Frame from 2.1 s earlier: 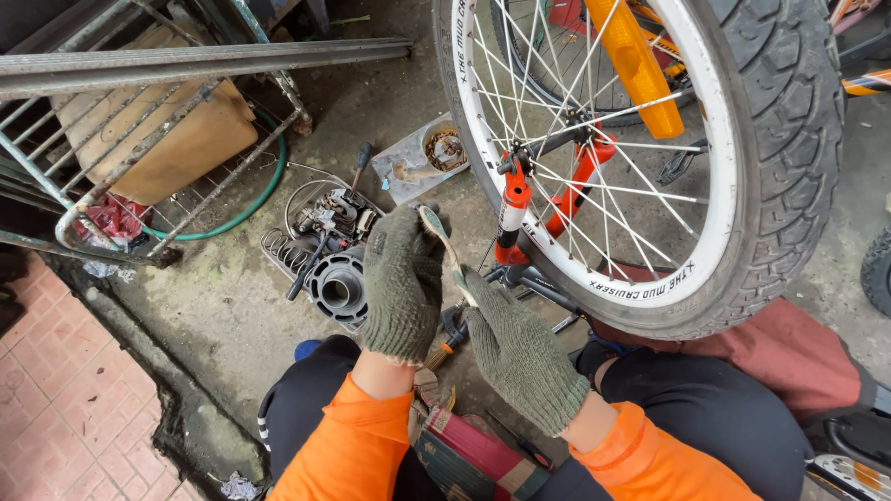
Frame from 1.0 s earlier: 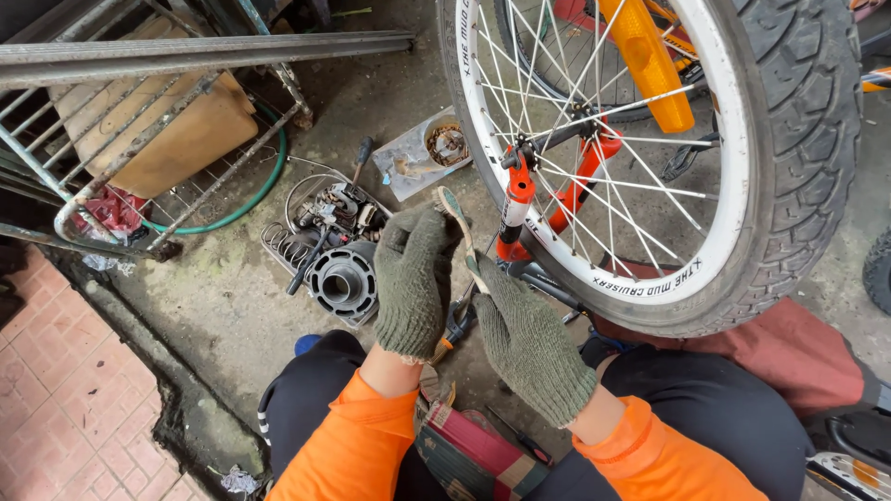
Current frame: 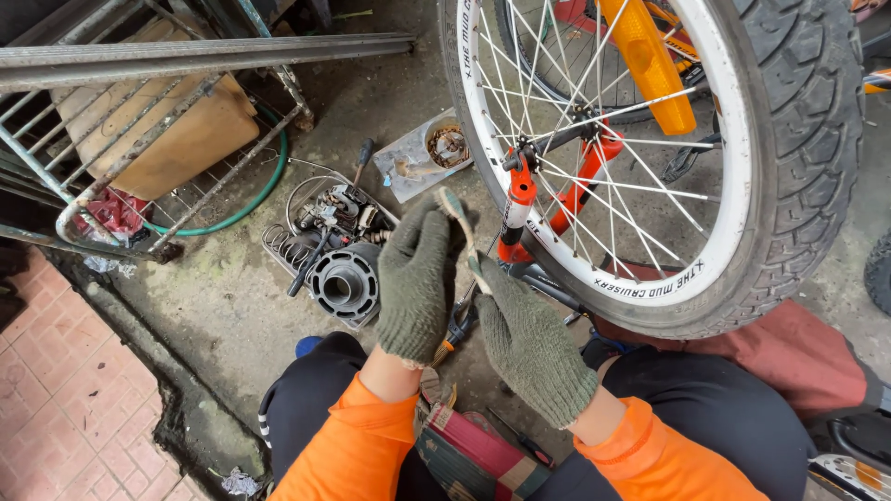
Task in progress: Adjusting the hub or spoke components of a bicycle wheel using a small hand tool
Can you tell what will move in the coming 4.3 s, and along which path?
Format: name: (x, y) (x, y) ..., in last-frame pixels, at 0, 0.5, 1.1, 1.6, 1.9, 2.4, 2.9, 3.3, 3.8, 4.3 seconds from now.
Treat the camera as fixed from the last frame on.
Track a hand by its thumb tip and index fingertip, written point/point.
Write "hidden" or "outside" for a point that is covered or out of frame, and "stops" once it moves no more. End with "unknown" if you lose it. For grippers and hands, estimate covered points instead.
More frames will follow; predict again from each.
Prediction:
left hand: (439, 219)/(445, 191) (443, 221)/(447, 194) (435, 218)/(439, 195) (445, 223)/(447, 203) (436, 222)/(442, 206) (428, 219)/(430, 204) (436, 219)/(447, 206) (435, 209)/(437, 215) (448, 211)/(447, 218) (436, 216)/(437, 210)

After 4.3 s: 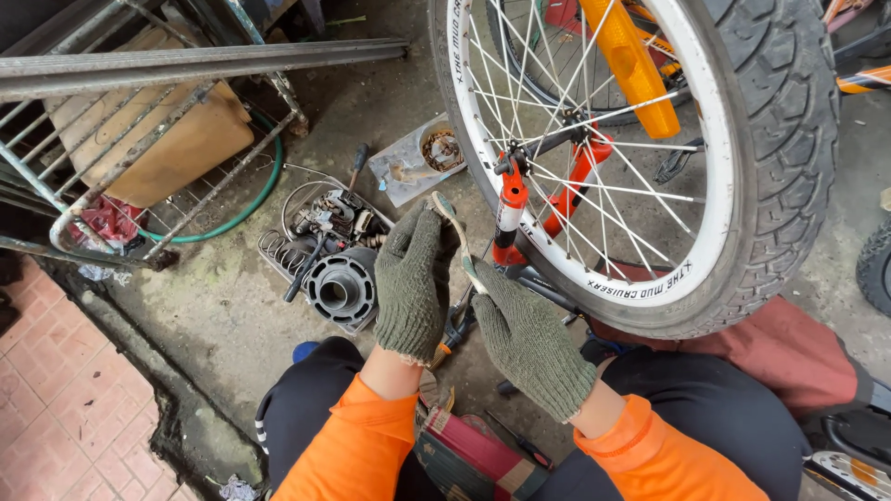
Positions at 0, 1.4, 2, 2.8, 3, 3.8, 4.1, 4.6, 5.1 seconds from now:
left hand: (432, 215)/(433, 210) (425, 218)/(439, 204) (419, 218)/(427, 191) (428, 223)/(445, 210) (408, 214)/(423, 198) (419, 215)/(434, 208) (430, 221)/(449, 211) stops

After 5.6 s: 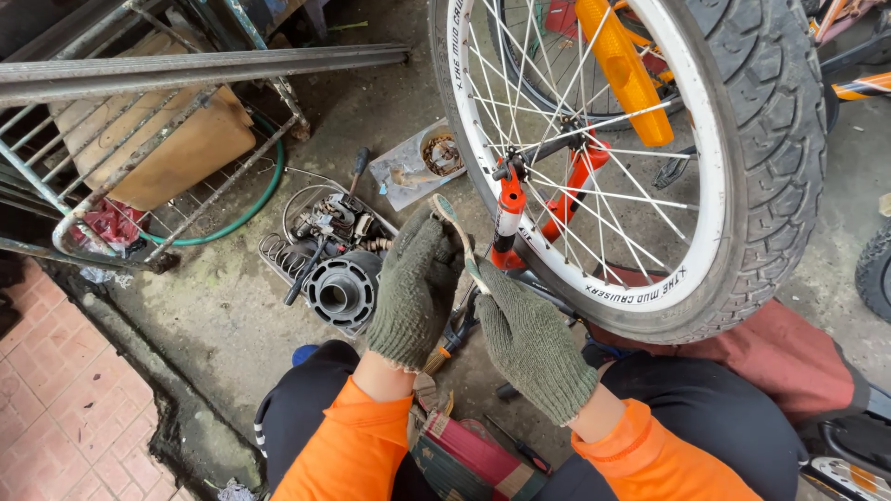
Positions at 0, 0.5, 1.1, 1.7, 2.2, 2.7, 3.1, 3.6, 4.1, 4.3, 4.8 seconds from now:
left hand: (431, 230)/(434, 213) (439, 223)/(432, 201) (447, 232)/(444, 213) (421, 224)/(426, 199) (429, 229)/(435, 200) (438, 238)/(444, 214) (436, 235)/(449, 218) (441, 233)/(441, 213) (420, 227)/(422, 200) (432, 234)/(439, 210) (438, 237)/(444, 210)

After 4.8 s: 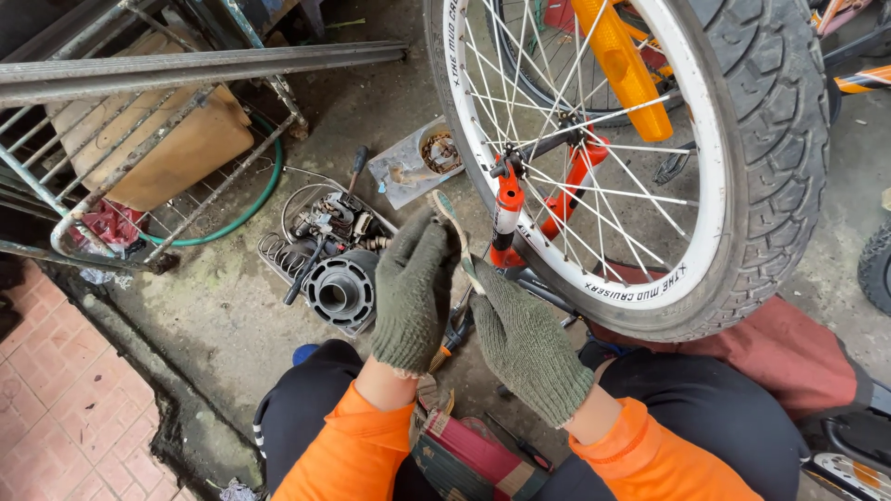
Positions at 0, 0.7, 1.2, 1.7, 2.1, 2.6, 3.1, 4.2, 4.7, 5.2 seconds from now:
white and green toothbrush: (464, 242) (460, 245) (458, 246) (447, 255) (451, 248) (457, 246) (459, 242) (459, 244) (449, 252) (456, 246)
left hand: (434, 234)/(439, 206) (430, 236)/(437, 209) (427, 231)/(433, 207) (407, 224)/(413, 197) (417, 212)/(411, 191) (430, 223)/(425, 204) (433, 218)/(426, 199) (428, 228)/(427, 203) (413, 225)/(419, 200) (447, 240)/(451, 220)

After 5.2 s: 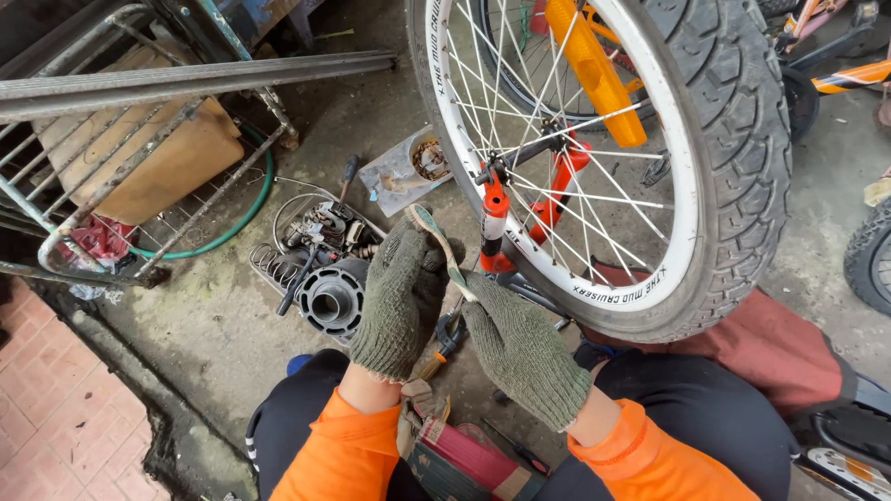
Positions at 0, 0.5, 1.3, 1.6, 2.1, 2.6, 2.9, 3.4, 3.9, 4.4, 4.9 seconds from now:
left hand: (437, 245)/(441, 226) (423, 240)/(433, 241) (406, 230)/(420, 207) (406, 229)/(413, 207) (408, 229)/(421, 209) (407, 233)/(424, 214) (392, 229)/(404, 206) (405, 233)/(425, 222) (405, 229)/(419, 208) (402, 228)/(418, 212) (410, 225)/(422, 208)
right hand: (471, 317)/(467, 285) (472, 315)/(463, 276) (468, 319)/(461, 279) (470, 321)/(463, 283) (469, 323)/(461, 287) (465, 326)/(456, 285) (459, 328)/(447, 287) (463, 320)/(451, 282) (465, 319)/(456, 280) stops

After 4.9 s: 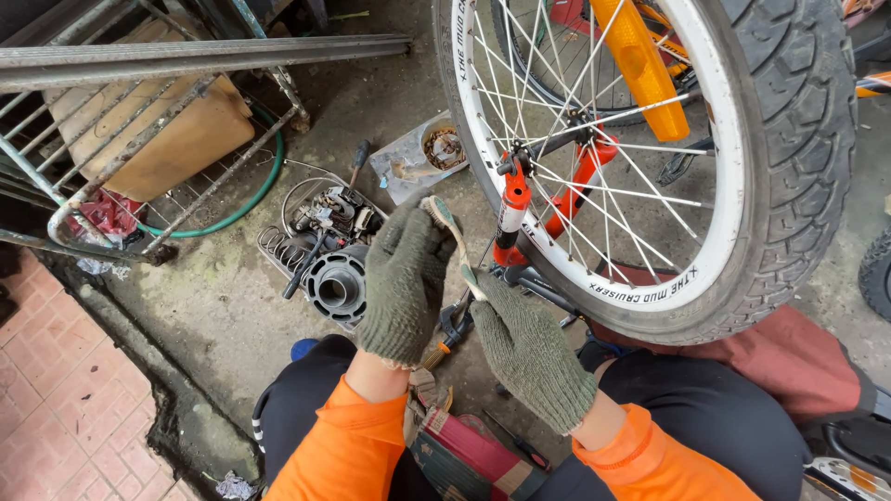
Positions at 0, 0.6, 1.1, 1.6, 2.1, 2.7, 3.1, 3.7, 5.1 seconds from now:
white and green toothbrush: (461, 246) (468, 246) (481, 240) (494, 238) (479, 245) (478, 245) (476, 246) (478, 242) (471, 247)
left hand: (427, 216)/(439, 199) (429, 213)/(441, 191) (448, 215)/(459, 192) (461, 216)/(477, 191) (440, 210)/(453, 190) (437, 215)/(453, 196) (436, 215)/(456, 201) (456, 229)/(466, 218) (429, 213)/(433, 198)
right hand: (483, 314)/(474, 274) (487, 316)/(483, 279) (495, 311)/(490, 277) (505, 306)/(502, 272) (505, 312)/(499, 270) (502, 307)/(496, 264) (498, 309)/(492, 272) (496, 311)/(490, 275) (492, 316)/(489, 279)

